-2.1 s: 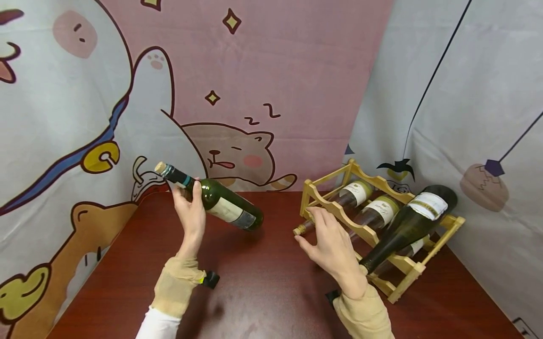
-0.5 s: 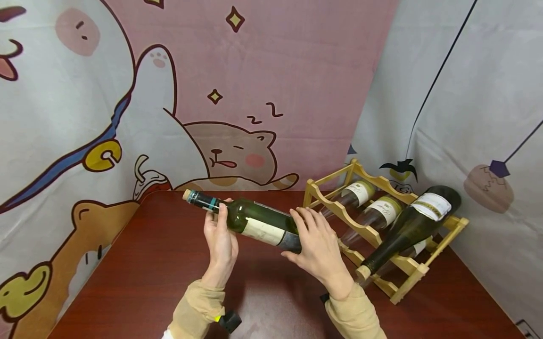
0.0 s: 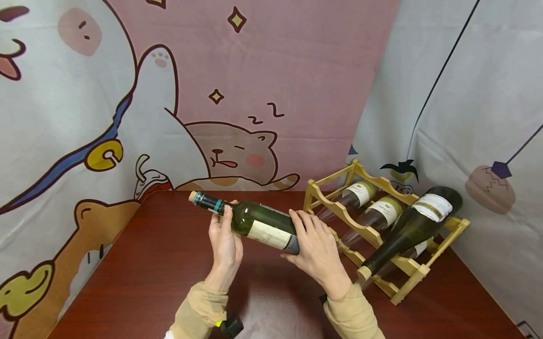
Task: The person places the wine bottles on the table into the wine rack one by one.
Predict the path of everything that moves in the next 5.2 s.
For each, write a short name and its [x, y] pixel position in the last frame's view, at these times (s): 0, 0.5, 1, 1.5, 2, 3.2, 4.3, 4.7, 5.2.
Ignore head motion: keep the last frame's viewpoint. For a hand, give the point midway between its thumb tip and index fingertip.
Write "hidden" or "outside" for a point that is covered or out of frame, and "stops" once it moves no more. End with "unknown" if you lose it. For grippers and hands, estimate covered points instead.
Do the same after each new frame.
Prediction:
dark green wine bottle with cream and grey label and teal neck band: [264, 226] [267, 225] [275, 222] [279, 221] [277, 228] [275, 234] [284, 228] [297, 224] [306, 219]
left hand: [230, 204] [233, 204] [242, 203] [230, 202] [244, 214] [238, 232] [244, 229] [248, 230] [254, 229]
right hand: [289, 235] [293, 236] [305, 233] [311, 231] [309, 234] [307, 236] [325, 227] [360, 223] [402, 243]

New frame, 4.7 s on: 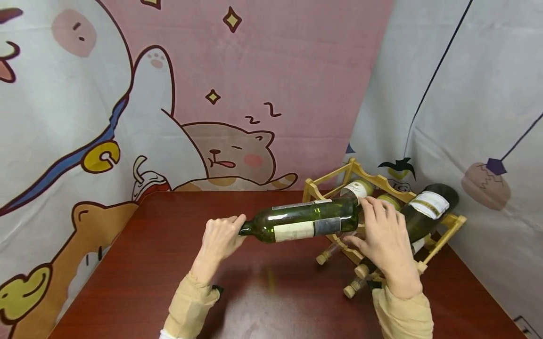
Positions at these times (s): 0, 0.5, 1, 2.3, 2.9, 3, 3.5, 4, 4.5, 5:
dark green wine bottle with cream and grey label and teal neck band: [294, 223] [303, 218] [323, 216] [367, 201] [376, 198] stops
left hand: [246, 230] [252, 229] [274, 228] [322, 227] [343, 229] [344, 229] [348, 230] [349, 230] [350, 224] [350, 221]
right hand: [358, 221] [399, 240] [413, 254] stops

